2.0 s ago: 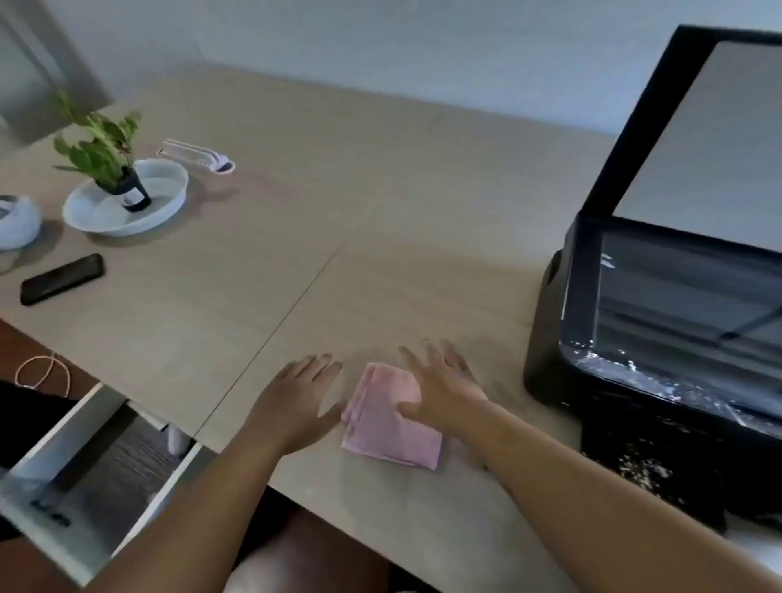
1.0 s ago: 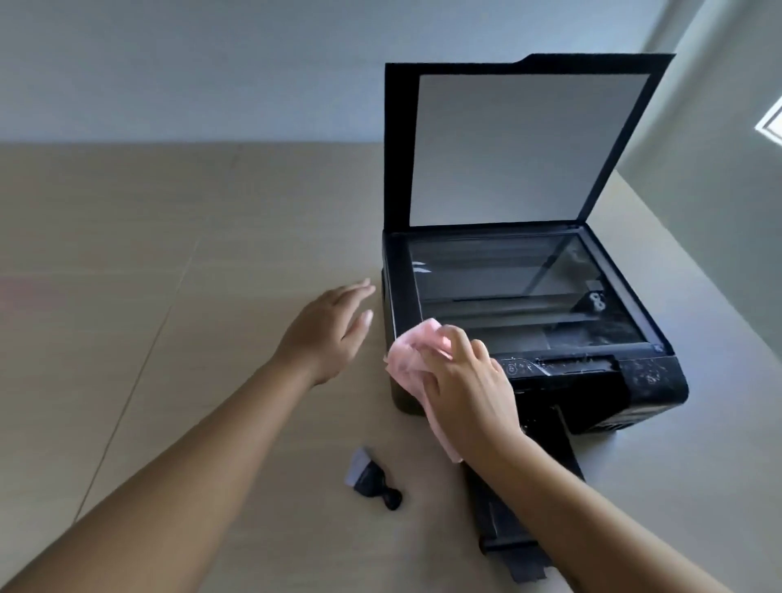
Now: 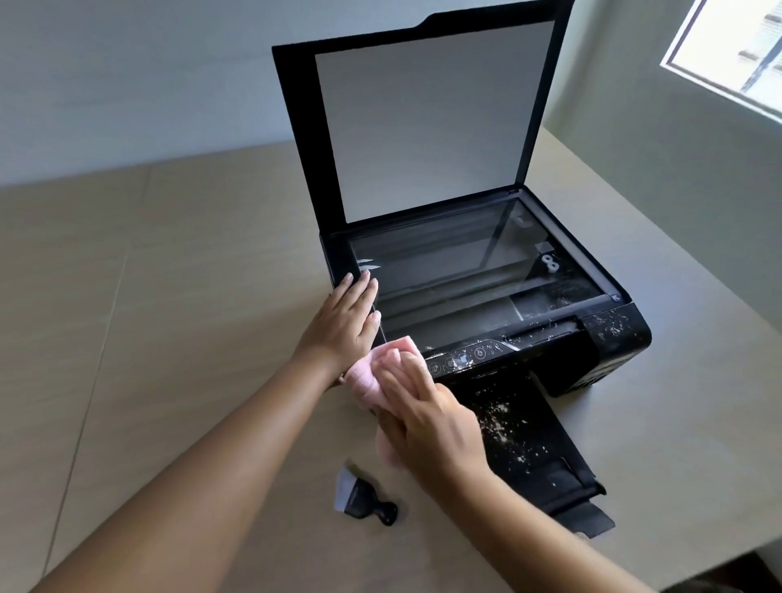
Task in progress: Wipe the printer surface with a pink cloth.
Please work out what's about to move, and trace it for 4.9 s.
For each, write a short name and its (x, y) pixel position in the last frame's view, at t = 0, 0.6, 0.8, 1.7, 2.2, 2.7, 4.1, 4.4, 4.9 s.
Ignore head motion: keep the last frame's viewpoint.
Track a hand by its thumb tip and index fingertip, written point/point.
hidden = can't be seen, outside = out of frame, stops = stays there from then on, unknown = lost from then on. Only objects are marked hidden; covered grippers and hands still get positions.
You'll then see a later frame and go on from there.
pink cloth: (376, 375) (407, 377) (408, 375) (457, 374) (478, 368) (398, 370) (490, 357) (387, 377) (384, 383)
right hand: (381, 410)/(377, 369) (408, 400)/(415, 356) (402, 401)/(417, 359) (447, 386)/(467, 347) (477, 381)/(485, 335) (376, 401)/(396, 363) (491, 381)/(485, 341) (385, 408)/(380, 375) (383, 404)/(380, 386)

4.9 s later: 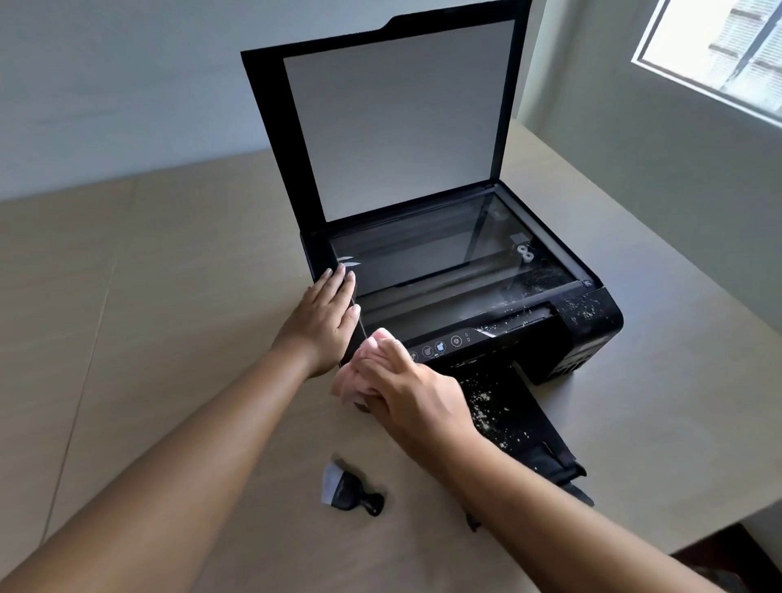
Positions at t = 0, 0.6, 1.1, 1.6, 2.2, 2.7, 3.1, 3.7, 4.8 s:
pink cloth: (358, 370) (430, 354) (480, 348) (492, 343) (509, 331) (503, 343) (543, 312) (555, 307) (483, 312)
left hand: (353, 306)/(348, 273) (377, 306)/(351, 271) (401, 308)/(383, 271) (468, 349)/(424, 279) (454, 363)/(430, 281) (457, 358)/(433, 288) (446, 359)/(428, 286) stops
right hand: (360, 393)/(357, 376) (424, 381)/(430, 340) (488, 361)/(487, 324) (503, 364)/(497, 327) (511, 353)/(506, 312) (502, 343)/(501, 320) (510, 335)/(510, 311) (537, 320)/(533, 307) (466, 334)/(459, 323)

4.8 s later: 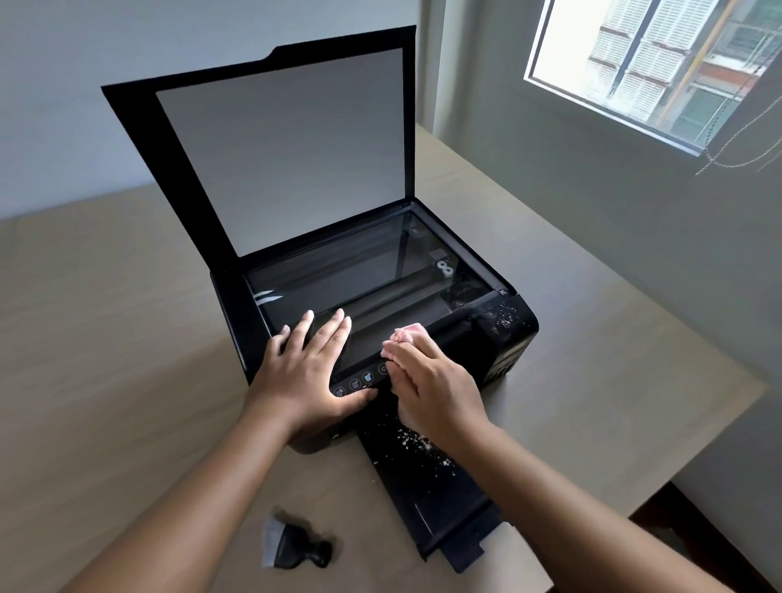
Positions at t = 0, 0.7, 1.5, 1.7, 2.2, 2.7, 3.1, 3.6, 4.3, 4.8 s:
pink cloth: (407, 336) (455, 371) (495, 362) (477, 338) (500, 332) (493, 331) (473, 332) (465, 312) (430, 346) (467, 367)
left hand: (375, 388)/(347, 311) (375, 387)/(348, 311) (375, 387)/(348, 311) (375, 387)/(347, 311) (400, 378)/(350, 310) (399, 381)/(351, 311) (399, 382)/(350, 314) (400, 378)/(350, 311) (392, 385)/(344, 312) (371, 390)/(311, 317)
right hand: (392, 360)/(385, 349) (447, 330)/(451, 306) (506, 337)/(489, 315) (480, 342)/(482, 308) (494, 339)/(492, 297) (489, 335)/(479, 310) (485, 335)/(465, 313) (468, 312)/(461, 294) (447, 357)/(423, 328) (466, 334)/(438, 315)

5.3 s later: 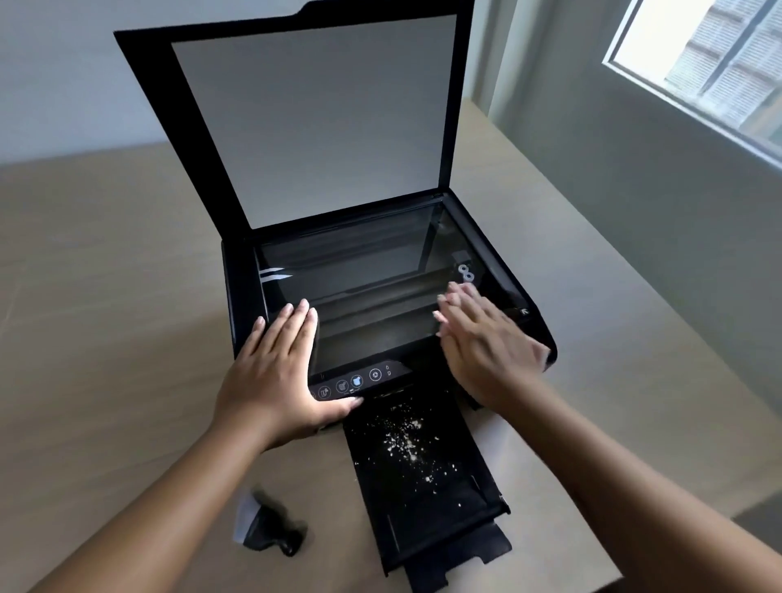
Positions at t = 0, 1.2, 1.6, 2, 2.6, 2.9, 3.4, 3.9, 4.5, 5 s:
pink cloth: (538, 355) (459, 378) (527, 362) (437, 398) (519, 375) (508, 361) (560, 353) (500, 361) (517, 361) (502, 318)
right hand: (448, 324)/(444, 299) (450, 349)/(451, 324) (550, 320)/(549, 305) (439, 373)/(428, 354) (522, 334)/(511, 319) (497, 336)/(512, 338) (465, 345)/(482, 348) (500, 325)/(504, 325) (487, 318)/(477, 303) (489, 322)/(493, 279)

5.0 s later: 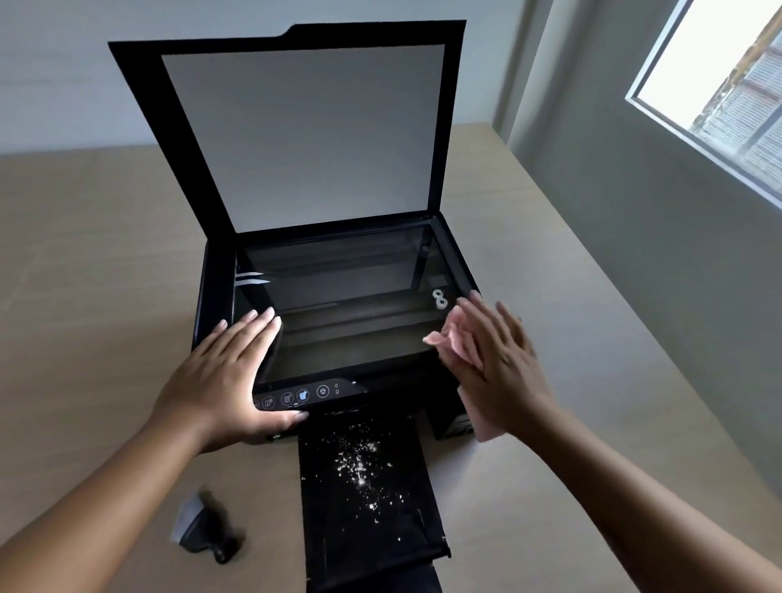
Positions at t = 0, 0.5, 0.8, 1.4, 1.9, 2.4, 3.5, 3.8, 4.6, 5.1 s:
pink cloth: (462, 348) (365, 373) (376, 378) (460, 356) (441, 377) (447, 390) (368, 397) (374, 396) (350, 412) (318, 420)
right hand: (448, 351)/(459, 307) (350, 392)/(330, 360) (344, 383)/(341, 360) (445, 370)/(461, 351) (459, 377)/(452, 346) (450, 414)/(437, 358) (368, 431)/(363, 392) (368, 426)/(365, 389) (398, 409)/(389, 403) (368, 410)/(364, 406)

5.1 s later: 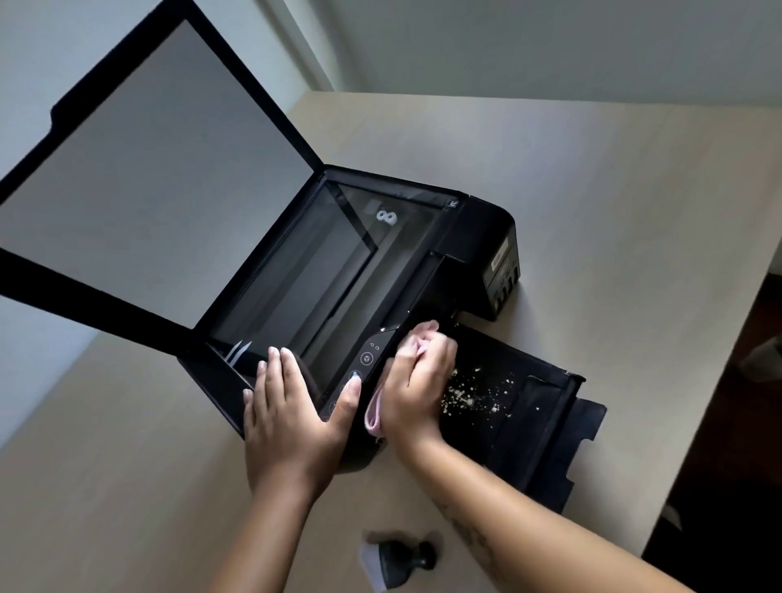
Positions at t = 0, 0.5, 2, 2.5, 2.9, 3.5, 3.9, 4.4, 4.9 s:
pink cloth: (386, 385) (414, 344) (407, 344) (403, 320) (410, 350) (354, 441) (345, 461) (416, 343) (337, 486)
left hand: (351, 383)/(279, 344) (350, 387)/(279, 344) (333, 381)/(280, 345) (334, 377)/(280, 343) (349, 378)/(275, 344) (340, 379)/(276, 347) stops
right hand: (414, 339)/(409, 343) (448, 302)/(439, 309) (432, 313)/(427, 319) (395, 322)/(398, 322) (392, 325)/(395, 320) (381, 385)/(381, 385) (391, 409)/(385, 401) (459, 286)/(449, 290) (369, 429)/(379, 408)

